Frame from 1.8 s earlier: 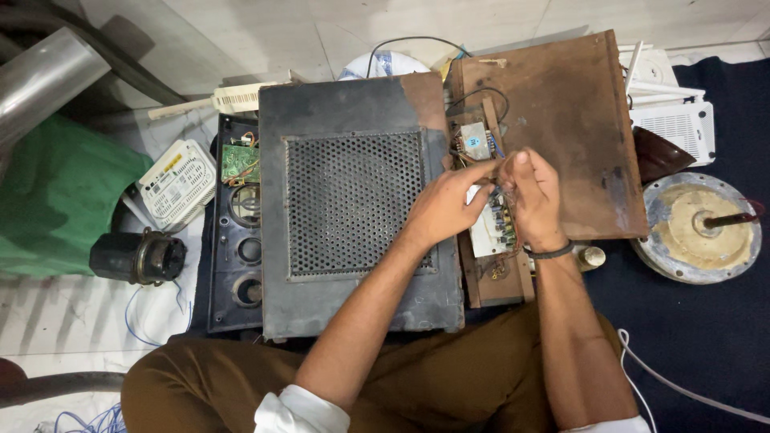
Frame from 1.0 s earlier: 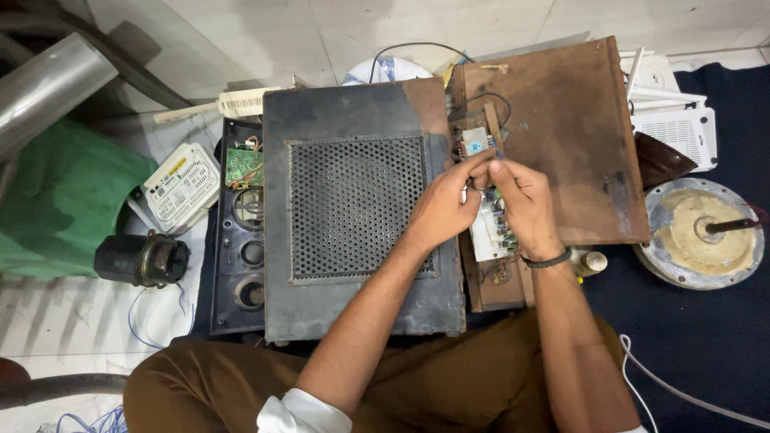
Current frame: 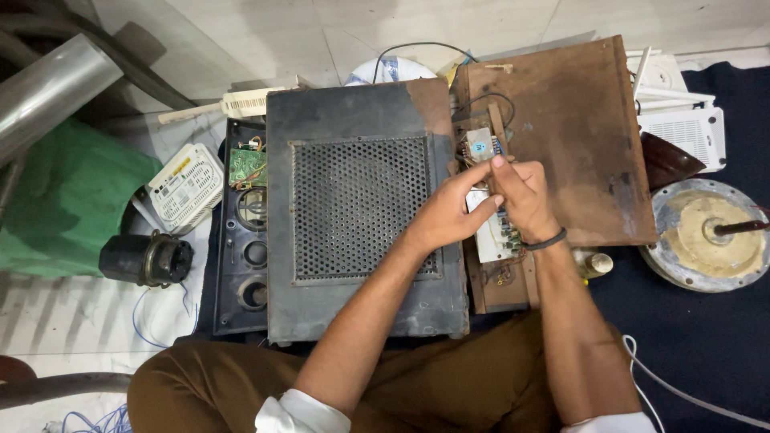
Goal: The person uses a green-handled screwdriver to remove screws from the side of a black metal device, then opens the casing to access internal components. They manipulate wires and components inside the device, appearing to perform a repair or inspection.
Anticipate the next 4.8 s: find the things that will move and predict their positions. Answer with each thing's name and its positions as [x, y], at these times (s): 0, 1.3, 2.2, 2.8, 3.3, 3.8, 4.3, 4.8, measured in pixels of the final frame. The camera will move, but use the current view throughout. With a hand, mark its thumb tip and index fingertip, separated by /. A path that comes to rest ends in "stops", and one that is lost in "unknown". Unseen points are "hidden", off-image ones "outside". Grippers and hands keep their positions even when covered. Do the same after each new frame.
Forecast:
left hand: [500, 202]/[501, 159] [506, 189]/[514, 153] [547, 178]/[552, 195] [517, 193]/[529, 201] [513, 184]/[523, 192] [512, 181]/[524, 188] [511, 180]/[523, 186] [488, 162]/[496, 145]
right hand: [500, 160]/[508, 197] [541, 161]/[518, 144] [524, 164]/[518, 161] [545, 156]/[522, 165] [537, 159]/[518, 169] [535, 160]/[518, 175] [531, 159]/[522, 176] [480, 207]/[484, 207]

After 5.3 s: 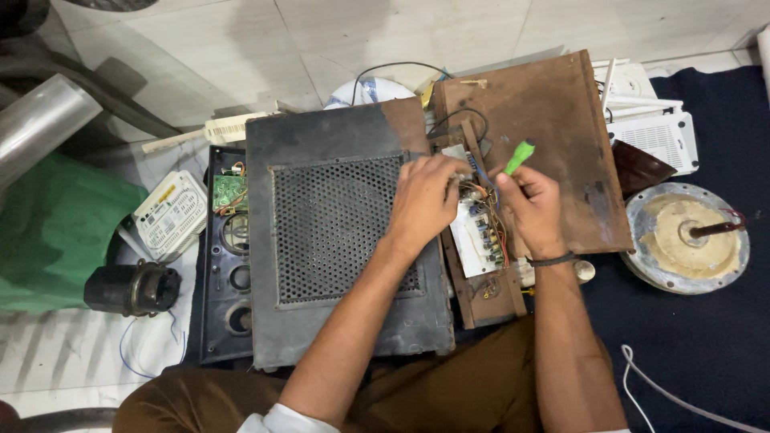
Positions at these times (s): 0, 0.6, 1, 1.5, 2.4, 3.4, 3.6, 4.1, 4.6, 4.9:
green-handled screwdriver: [510, 168] [528, 163] [537, 163] [525, 166] [513, 168] [509, 177] [492, 196] [481, 207] [479, 208] [496, 196]
left hand: [455, 185]/[464, 172] [448, 199]/[460, 191] [446, 230]/[441, 219] [451, 222]/[442, 221] [465, 263]/[448, 232] [465, 240]/[472, 209] [449, 221]/[463, 200] [454, 226]/[456, 204] [445, 221]/[449, 206] [446, 223]/[450, 207]
right hand: [500, 178]/[494, 175] [525, 169]/[508, 175] [531, 161]/[520, 161] [514, 167]/[505, 168] [501, 172]/[498, 168] [496, 184]/[500, 192] [483, 204]/[494, 203] [472, 215]/[493, 214] [471, 217]/[491, 215] [482, 199]/[494, 202]

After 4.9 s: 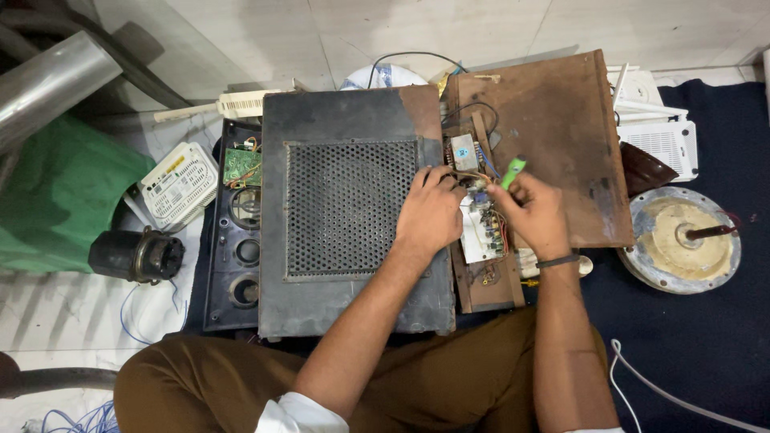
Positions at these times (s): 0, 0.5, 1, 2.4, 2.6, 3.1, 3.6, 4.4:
green-handled screwdriver: [505, 185] [550, 167] [550, 163] [508, 185] [509, 183] [520, 180] [525, 181] [513, 204]
left hand: [455, 209]/[460, 195] [456, 210]/[458, 197] [458, 211]/[460, 197] [467, 183]/[476, 178] [470, 181]/[477, 178] [464, 182]/[479, 175] [458, 197]/[486, 174] [479, 182]/[485, 173]
right hand: [492, 188]/[503, 191] [541, 160]/[543, 178] [543, 159]/[534, 168] [491, 189]/[488, 190] [490, 186]/[490, 175] [498, 180]/[496, 177] [503, 178]/[500, 176] [488, 214]/[489, 213]

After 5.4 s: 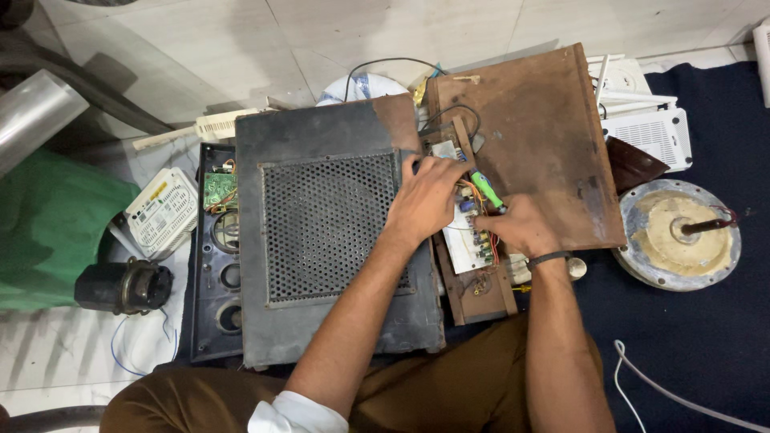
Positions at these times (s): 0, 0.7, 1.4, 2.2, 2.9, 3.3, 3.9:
green-handled screwdriver: [498, 204] [497, 203] [498, 207] [528, 165] [499, 179] [508, 178] [528, 169]
left hand: [448, 194]/[467, 163] [447, 207]/[468, 180] [448, 207]/[466, 183] [461, 214]/[467, 184] [444, 206]/[465, 185] [440, 203]/[465, 183] [439, 202]/[464, 175]
right hand: [479, 224]/[488, 223] [479, 221]/[490, 221] [473, 210]/[484, 217] [517, 160]/[497, 174] [482, 175]/[488, 178] [494, 170]/[491, 174] [515, 161]/[503, 168]

